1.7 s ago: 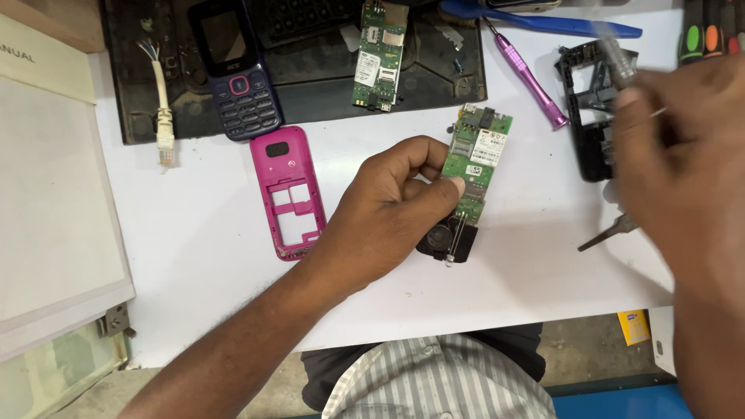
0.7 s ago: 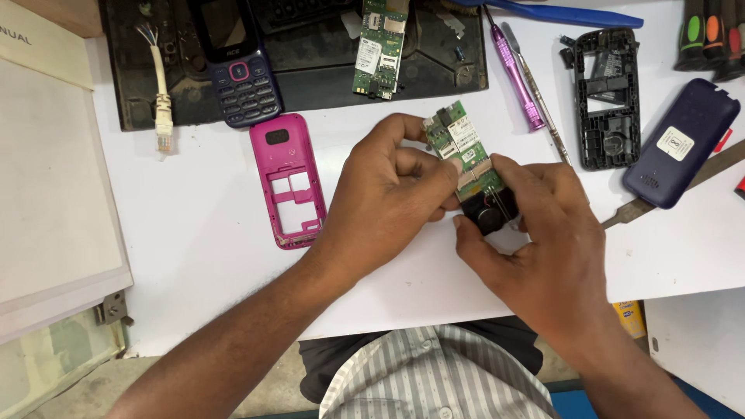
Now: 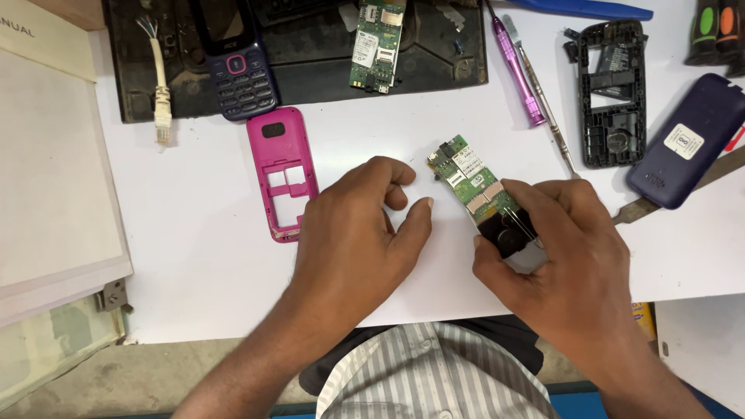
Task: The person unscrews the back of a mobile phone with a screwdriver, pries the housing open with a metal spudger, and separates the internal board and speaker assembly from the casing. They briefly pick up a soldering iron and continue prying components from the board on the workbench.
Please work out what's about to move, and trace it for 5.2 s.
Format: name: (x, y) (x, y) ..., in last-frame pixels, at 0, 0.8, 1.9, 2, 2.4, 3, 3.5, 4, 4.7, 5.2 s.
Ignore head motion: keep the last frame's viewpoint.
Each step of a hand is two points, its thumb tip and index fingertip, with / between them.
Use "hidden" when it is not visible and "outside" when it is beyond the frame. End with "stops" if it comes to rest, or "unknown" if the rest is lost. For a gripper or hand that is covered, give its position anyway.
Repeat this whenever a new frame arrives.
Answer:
green phone circuit board with black speaker: (480, 194) (465, 204) (479, 216) (478, 217) (478, 216) (478, 218) (480, 219) (486, 221) (460, 212) (408, 256)
left hand: (426, 210)/(406, 185) (431, 199)/(404, 174) (434, 222)/(438, 218) (428, 224)/(434, 220) (431, 226)/(420, 203) (424, 223)/(430, 219) (433, 225)/(436, 219) (432, 222)/(440, 221) (403, 230)/(389, 207) (437, 287)/(427, 273)
right hand: (483, 245)/(511, 185) (473, 250)/(495, 192) (481, 193)/(473, 189) (481, 193)/(473, 189) (480, 195)/(472, 190) (483, 196)/(475, 191) (489, 197)/(479, 193) (499, 196)/(484, 191) (454, 195)/(451, 181) (529, 281)/(531, 272)

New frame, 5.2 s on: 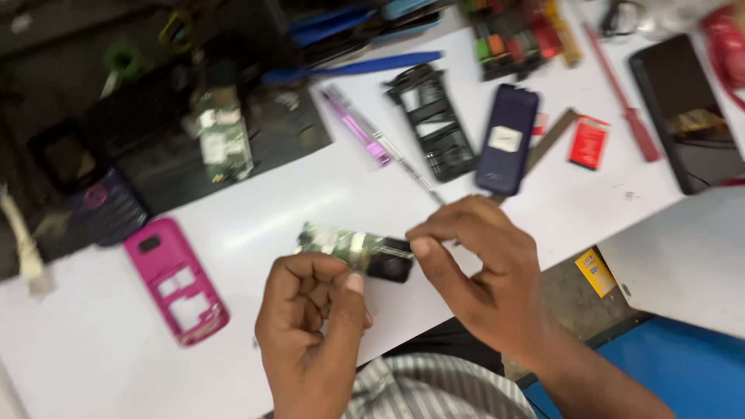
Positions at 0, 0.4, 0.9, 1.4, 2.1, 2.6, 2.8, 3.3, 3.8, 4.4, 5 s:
blue and yellow soldering iron: hidden hidden hidden outside outside outside outside outside outside (744, 322) (706, 339)
left hand: (353, 279)/(341, 270) (519, 305)/(510, 291) outside outside outside outside outside outside outside (595, 386)/(603, 348) (594, 355)/(591, 313)
right hand: (420, 241)/(419, 233) (623, 284)/(618, 271) outside outside outside outside outside outside outside outside/(742, 331) (719, 343)/(721, 332)

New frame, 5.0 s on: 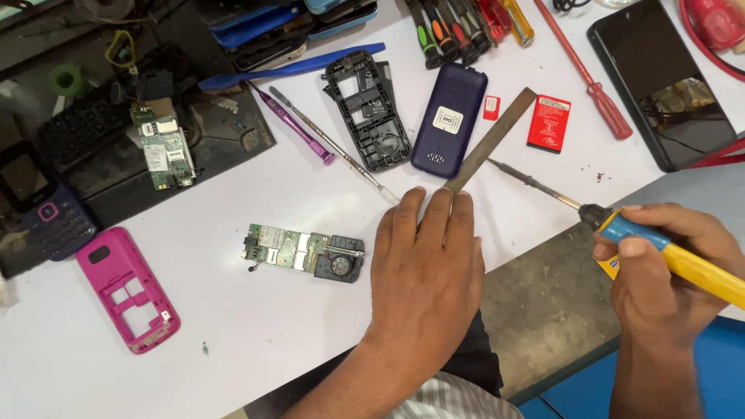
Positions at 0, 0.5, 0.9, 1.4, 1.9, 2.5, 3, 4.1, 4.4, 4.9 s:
green phone circuit board with black speaker: (304, 253) (304, 253) (304, 253) (304, 253) (304, 253) (304, 253) (304, 253) (333, 231) stops
blue and yellow soldering iron: (617, 227) (615, 203) (613, 200) (614, 210) (627, 197) (642, 194) hidden (458, 267) (473, 266) (471, 271)
left hand: (475, 249)/(459, 195) (476, 247)/(455, 199) (470, 250)/(452, 199) (482, 253)/(448, 199) (491, 261)/(447, 200) (487, 272)/(442, 206) (354, 274)/(336, 204) (295, 277)/(292, 259) (297, 275)/(295, 265) (302, 277)/(295, 274)
right hand: (631, 229)/(639, 220) (618, 219)/(629, 207) (627, 211)/(628, 205) (641, 212)/(641, 203) (653, 218)/(646, 206) (669, 208)/(656, 204) (659, 223)/(638, 206) (464, 271)/(467, 245) (485, 275)/(476, 241) (482, 281)/(473, 248)

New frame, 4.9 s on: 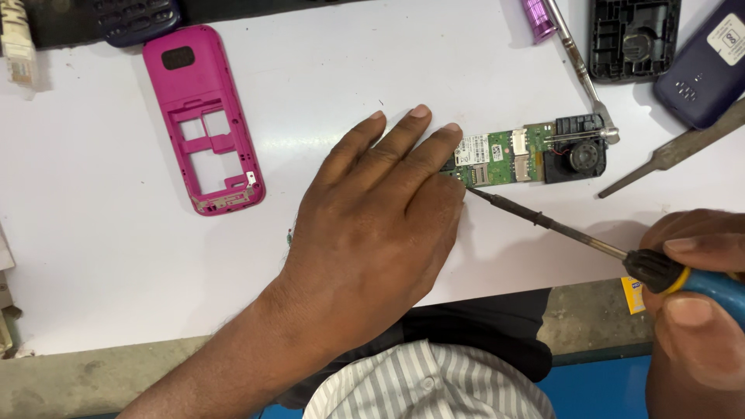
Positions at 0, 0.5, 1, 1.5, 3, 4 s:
right hand: (673, 293)/(677, 245) (661, 289)/(666, 238) (665, 287)/(667, 240) (671, 283)/(666, 240) (660, 291)/(659, 247) (682, 291)/(673, 251)

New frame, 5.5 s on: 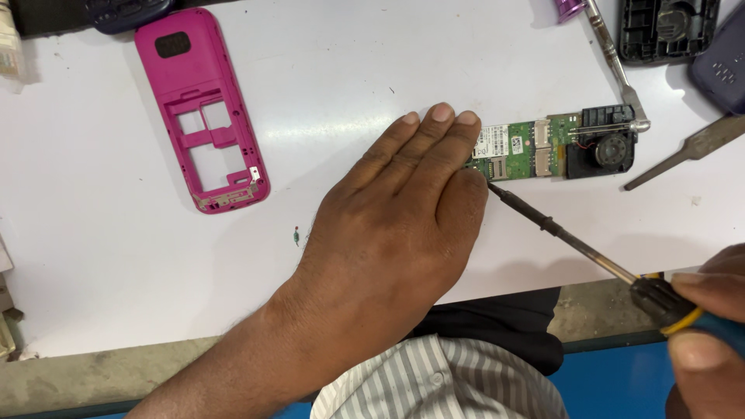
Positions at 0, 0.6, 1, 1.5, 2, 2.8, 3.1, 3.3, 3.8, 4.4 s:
blue and yellow soldering iron: (669, 308) (696, 274) (709, 268) (703, 268) (703, 274) (685, 282) (684, 247) (677, 245) (678, 256) (677, 258)
left hand: (465, 192)/(456, 182) (467, 195)/(457, 184) (465, 190)/(454, 184) (470, 190)/(452, 187) (469, 188)/(454, 186) (462, 192)/(453, 184) (465, 196)/(453, 185) (461, 194)/(455, 182) (468, 198)/(457, 190) (476, 199)/(462, 199)
right hand: (670, 324)/(687, 289) (695, 282)/(685, 255) (705, 267)/(698, 246) (711, 271)/(695, 240) (707, 257)/(697, 248) (690, 277)/(684, 257) (696, 252)/(676, 225) (691, 250)/(670, 225) (684, 266)/(674, 229) (683, 263)/(671, 235)

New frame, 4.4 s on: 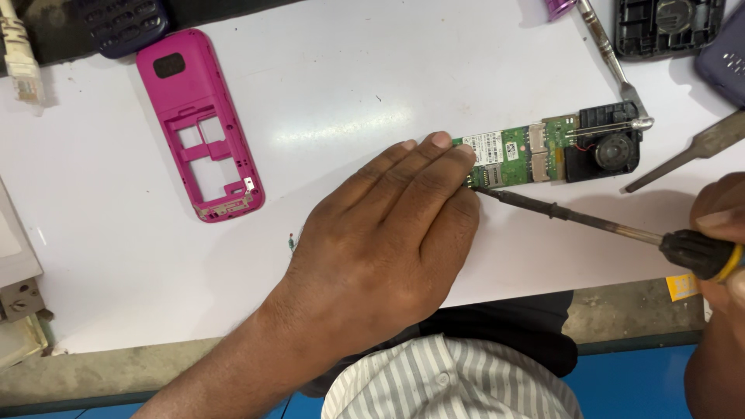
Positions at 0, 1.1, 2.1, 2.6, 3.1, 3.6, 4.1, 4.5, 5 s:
green phone circuit board with black speaker: (530, 152) (533, 158) (506, 186) (505, 189) (509, 181) (517, 178) (514, 176) (513, 178) (509, 184)
blue and yellow soldering iron: (710, 256) (711, 228) (694, 239) (716, 244) outside (675, 290) (662, 294) stops
left hand: (467, 201)/(452, 201) (469, 199)/(457, 190) (433, 228)/(429, 212) (433, 227)/(425, 217) (440, 221)/(432, 207) (443, 221)/(432, 211) (449, 222)/(438, 204) (447, 222)/(434, 204) (443, 217)/(431, 200)
right hand: (717, 262)/(703, 231) (720, 242)/(704, 199) (713, 245)/(710, 215) outside/(722, 215) outside/(744, 247) (678, 320)/(700, 253) (663, 313)/(689, 273) (670, 309)/(688, 273) (680, 312)/(682, 270)

